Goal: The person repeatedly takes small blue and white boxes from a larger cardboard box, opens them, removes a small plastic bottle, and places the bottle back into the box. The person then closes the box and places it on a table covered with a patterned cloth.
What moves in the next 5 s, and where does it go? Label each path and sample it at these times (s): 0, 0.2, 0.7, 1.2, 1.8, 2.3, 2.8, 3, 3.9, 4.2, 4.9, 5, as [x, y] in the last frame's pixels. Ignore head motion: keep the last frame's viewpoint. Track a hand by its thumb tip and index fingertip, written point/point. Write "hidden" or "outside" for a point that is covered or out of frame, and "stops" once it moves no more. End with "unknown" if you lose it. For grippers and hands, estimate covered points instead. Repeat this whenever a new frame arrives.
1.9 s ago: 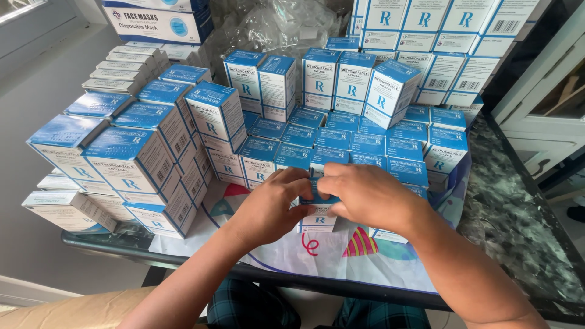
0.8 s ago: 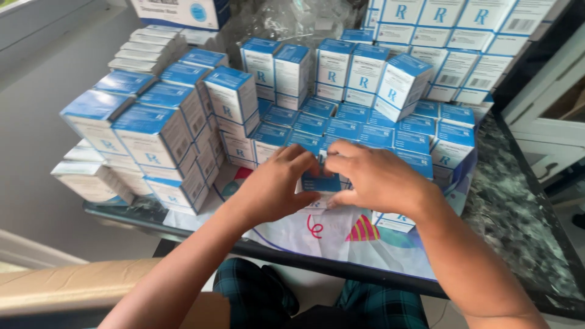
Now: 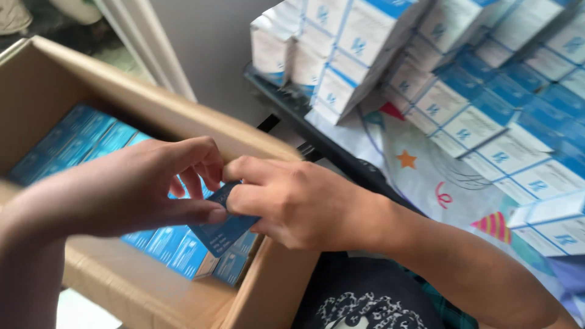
blue and white medicine box: [226, 224] [197, 261] [214, 293] [219, 285] [221, 272] hidden hidden hidden hidden hidden hidden hidden
blue and white medicine box: [555, 225] [555, 225] [555, 225] [555, 225] [555, 225] [563, 242] [524, 233] [482, 194] [465, 181] [461, 180] [477, 181] [474, 182]
left hand: [220, 215]/[216, 178] [190, 184]/[191, 174] [235, 188]/[231, 178] [216, 232]/[214, 231] [245, 268]/[248, 252] [231, 213]/[226, 202] [533, 220]/[569, 172] [514, 211]/[550, 146] [478, 185]/[503, 140] [475, 181]/[507, 134] [487, 185]/[509, 136] [483, 187]/[505, 159]
right hand: [254, 237]/[239, 213] [227, 270]/[200, 248] [224, 278]/[203, 277] [221, 276]/[222, 276] [253, 263]/[239, 249] [533, 248]/[553, 221] [549, 232]/[565, 212] [526, 204]/[539, 181] [517, 186]/[522, 179] [514, 177]/[511, 172] [567, 131]/[565, 120] outside

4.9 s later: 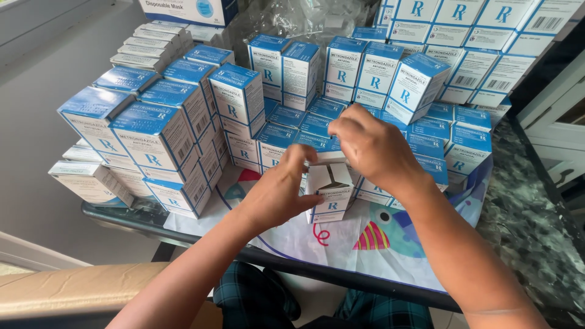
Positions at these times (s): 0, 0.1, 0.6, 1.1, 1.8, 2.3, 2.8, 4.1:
blue and white medicine box: [329, 191] [329, 192] [333, 194] [336, 195] [334, 196] [337, 201] stops
small clear plastic bottle: hidden hidden hidden hidden hidden [340, 170] [345, 146] [339, 155]
left hand: [321, 203]/[311, 158] [320, 205]/[319, 177] [325, 212]/[326, 147] [327, 204]/[339, 174] [325, 205]/[308, 177] [327, 204]/[310, 175] [332, 190]/[303, 142] [320, 173]/[324, 168]
right hand: [342, 140]/[333, 134] [344, 131]/[339, 125] [336, 184]/[332, 181] [353, 177]/[346, 172] [327, 191]/[327, 187] [342, 150]/[343, 144] [383, 104]/[380, 104] [375, 120]/[368, 122]

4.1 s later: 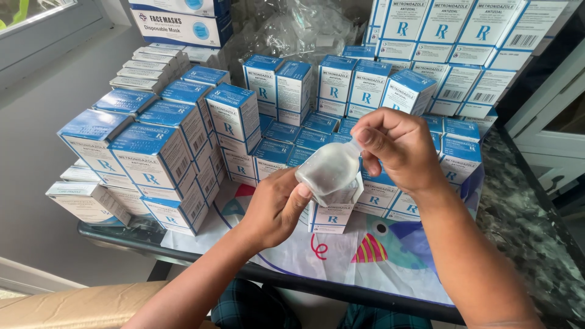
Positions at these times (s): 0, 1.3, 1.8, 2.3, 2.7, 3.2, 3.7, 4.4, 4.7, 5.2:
small clear plastic bottle: [331, 168] [342, 175] [345, 174] [339, 173] [334, 187] [331, 191] [328, 194] hidden hidden hidden
left hand: [312, 186]/[317, 181] [325, 198]/[309, 171] [339, 208]/[325, 168] [328, 217]/[314, 168] [327, 221]/[315, 171] [324, 218]/[314, 170] [325, 211]/[308, 168] [322, 213]/[323, 185] [320, 216]/[325, 190] [325, 215]/[306, 182]
right hand: [363, 134]/[357, 136] [355, 162]/[350, 146] [363, 146]/[357, 125] [351, 161]/[351, 142] [342, 181]/[338, 161] [337, 198]/[329, 195] [351, 181]/[338, 158] [348, 181]/[330, 159] [348, 203]/[327, 176] [340, 207]/[330, 186]

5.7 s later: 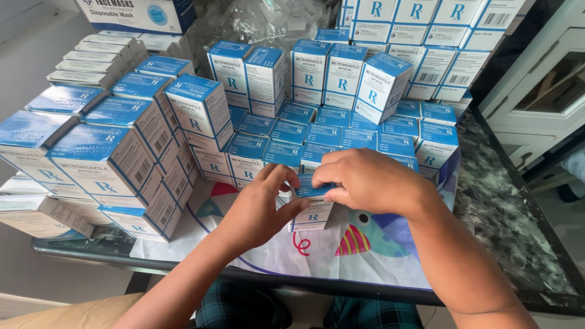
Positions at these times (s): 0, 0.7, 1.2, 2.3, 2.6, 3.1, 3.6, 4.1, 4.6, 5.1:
blue and white medicine box: [313, 203] [314, 203] [313, 203] [314, 204] [314, 204] [313, 204] [312, 203] [286, 220] stops
blue and white medicine box: [320, 156] [320, 156] [320, 156] [320, 156] [320, 156] [320, 156] [320, 156] [330, 172] [329, 175] [332, 196]
left hand: [309, 207]/[295, 186] [306, 205]/[299, 191] [301, 205]/[297, 191] [302, 204]/[298, 192] [300, 203]/[298, 194] [307, 214]/[303, 196] [305, 214]/[299, 196] [304, 225]/[299, 193] [297, 234]/[292, 189] [314, 231]/[325, 184]
right hand: [327, 199]/[317, 187] [333, 202]/[321, 189] [329, 202]/[320, 193] [327, 199]/[328, 198] [328, 195]/[327, 191] [331, 204]/[327, 197] [331, 197]/[331, 200] [327, 171]/[325, 144] [335, 147]/[331, 141] [333, 156]/[328, 153]

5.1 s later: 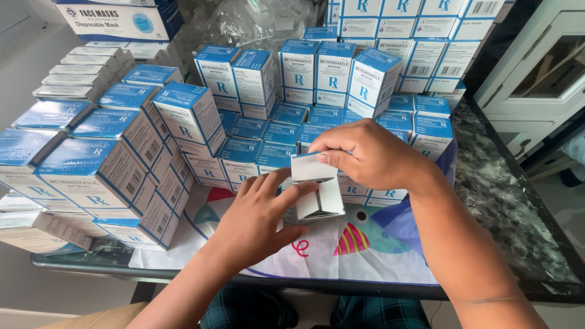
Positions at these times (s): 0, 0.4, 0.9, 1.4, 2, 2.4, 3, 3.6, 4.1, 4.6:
blue and white medicine box: [276, 224] hidden hidden hidden [267, 218] [268, 218] [268, 218] [282, 215] [271, 221] [257, 217]
blue and white medicine box: [318, 196] [313, 202] [314, 208] [314, 205] [308, 200] [314, 195] [315, 167] stops
left hand: [305, 232]/[314, 185] [299, 233]/[307, 187] [295, 230]/[302, 192] [296, 225]/[298, 191] [275, 234]/[269, 198] [278, 232]/[271, 201] [279, 233]/[258, 207] [270, 235]/[263, 200] [263, 232]/[251, 207] [250, 236]/[226, 221]
right hand: [320, 156]/[316, 153] [315, 171]/[305, 162] [317, 185]/[310, 161] [325, 196]/[318, 178] [316, 211]/[314, 188] [322, 201]/[319, 185] [303, 205]/[300, 180] [306, 227]/[300, 180] [287, 236]/[279, 187] [270, 235]/[269, 194]

